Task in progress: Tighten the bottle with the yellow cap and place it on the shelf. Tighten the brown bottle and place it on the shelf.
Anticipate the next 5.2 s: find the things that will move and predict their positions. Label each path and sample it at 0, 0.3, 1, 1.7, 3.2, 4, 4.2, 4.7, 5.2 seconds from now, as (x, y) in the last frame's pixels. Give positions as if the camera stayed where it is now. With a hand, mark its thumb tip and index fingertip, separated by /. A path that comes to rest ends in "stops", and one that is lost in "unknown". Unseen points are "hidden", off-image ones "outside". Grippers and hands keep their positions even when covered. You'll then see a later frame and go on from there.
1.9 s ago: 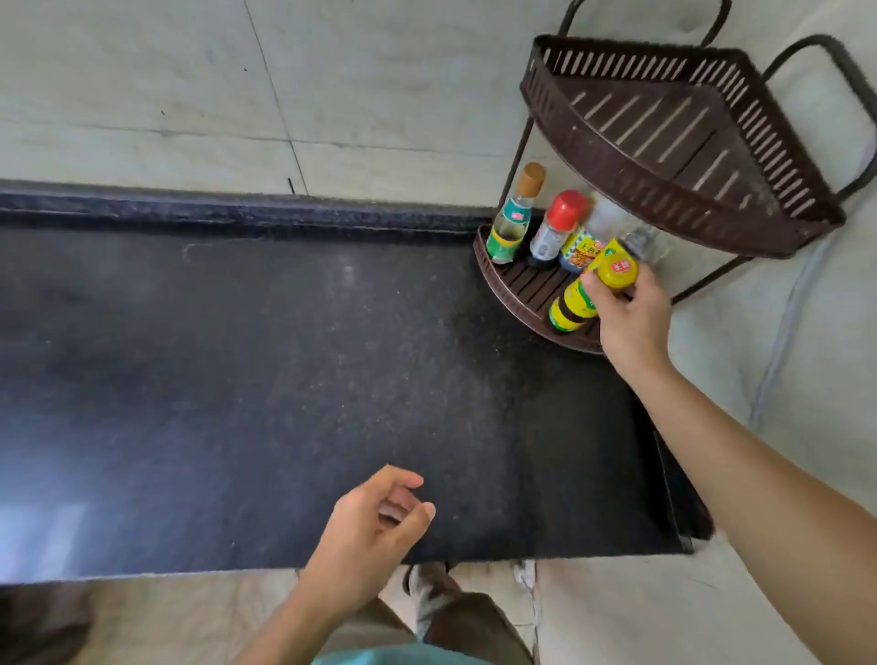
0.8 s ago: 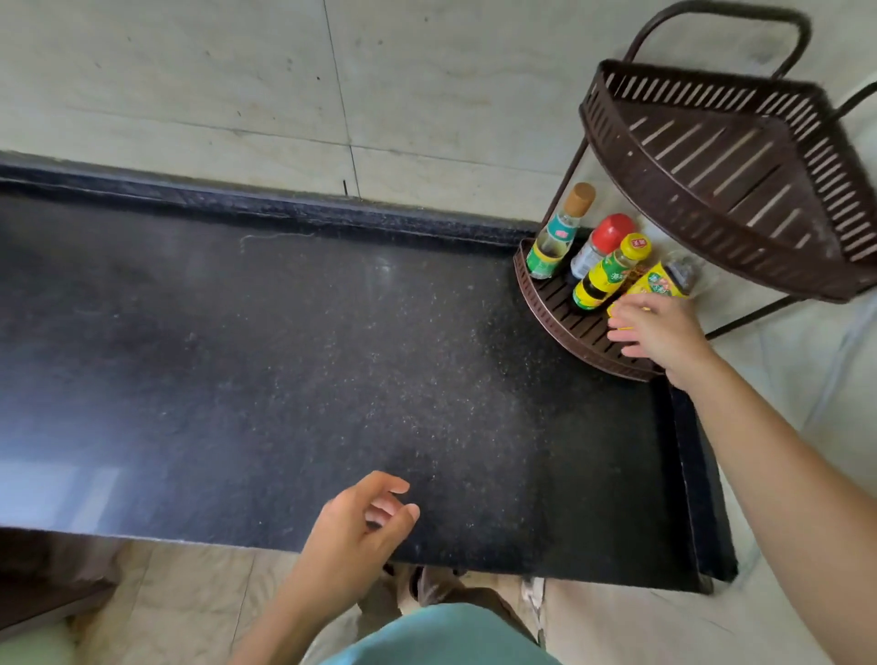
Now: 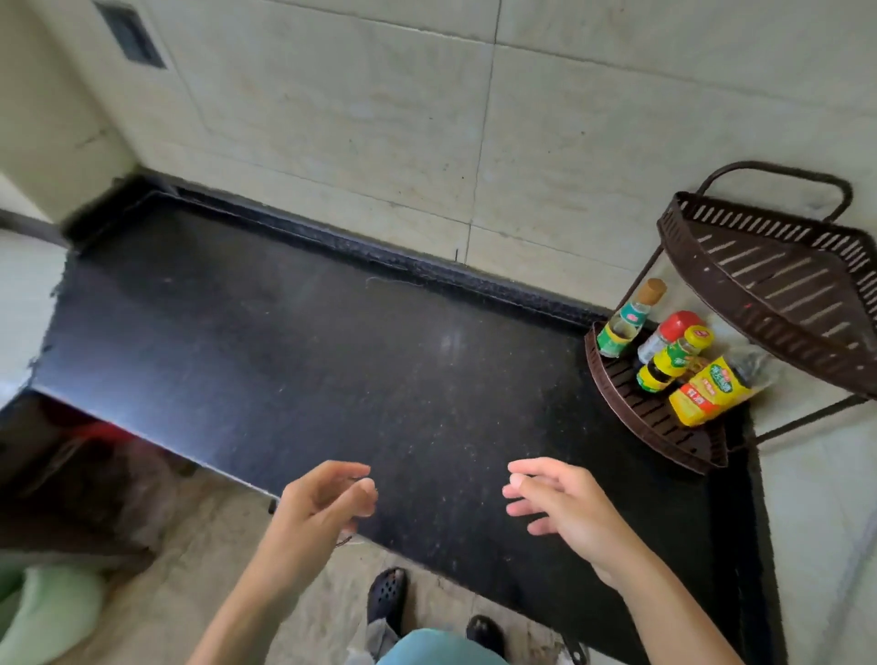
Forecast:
left hand: (366, 487)/(375, 482) (191, 662)/(202, 649) outside outside outside outside outside outside outside
right hand: (515, 476)/(507, 467) (449, 458)/(438, 455) (54, 544)/(52, 535) outside outside outside outside outside outside

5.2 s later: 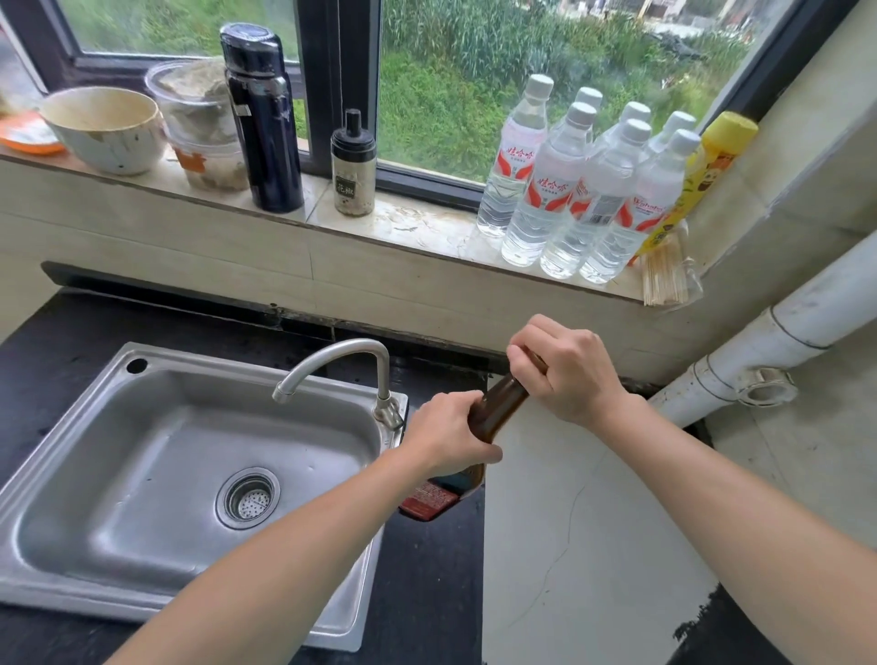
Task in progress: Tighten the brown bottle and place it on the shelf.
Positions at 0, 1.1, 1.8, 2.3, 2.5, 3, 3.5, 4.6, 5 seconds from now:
tall brown sauce bottle: (469, 443) (436, 460) (442, 464) (444, 486) (453, 520) outside hidden hidden hidden
left hand: (502, 452)/(481, 431) (478, 454)/(460, 434) (483, 457)/(464, 440) (482, 492)/(463, 469) (500, 541)/(493, 509) outside unknown
right hand: (511, 343)/(521, 359) (503, 355)/(521, 376) (516, 365)/(523, 381) (483, 391)/(500, 401) (507, 425)/(520, 441) outside unknown

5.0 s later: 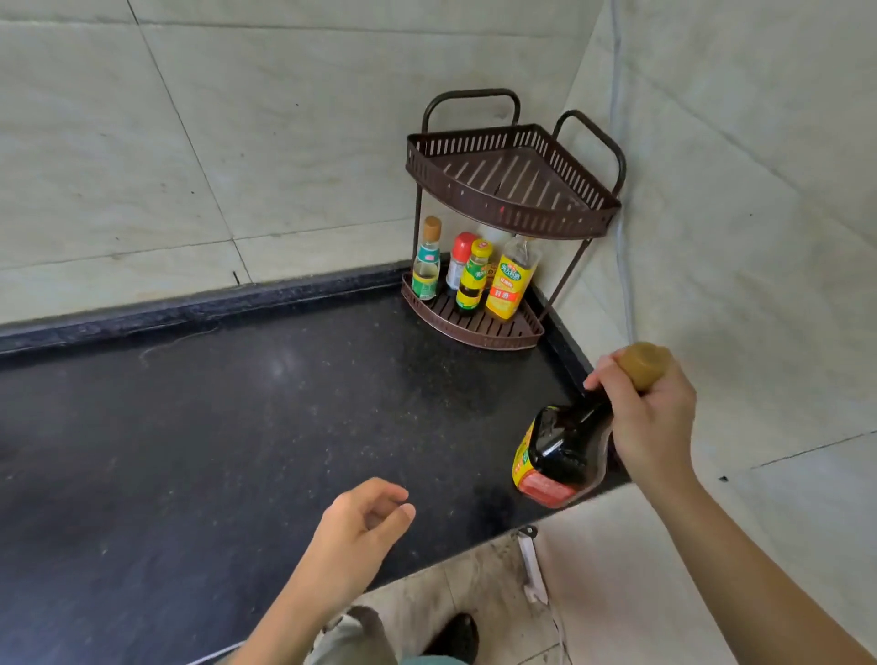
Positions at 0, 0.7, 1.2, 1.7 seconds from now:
tall brown sauce bottle: (573, 441) (572, 62) (542, 77) (542, 81)
left hand: (410, 508)/(413, 503) (423, 346)/(426, 346) (430, 350)/(431, 349) (426, 342)/(429, 341)
right hand: (599, 359)/(595, 376) outside outside (562, 66)/(580, 48)

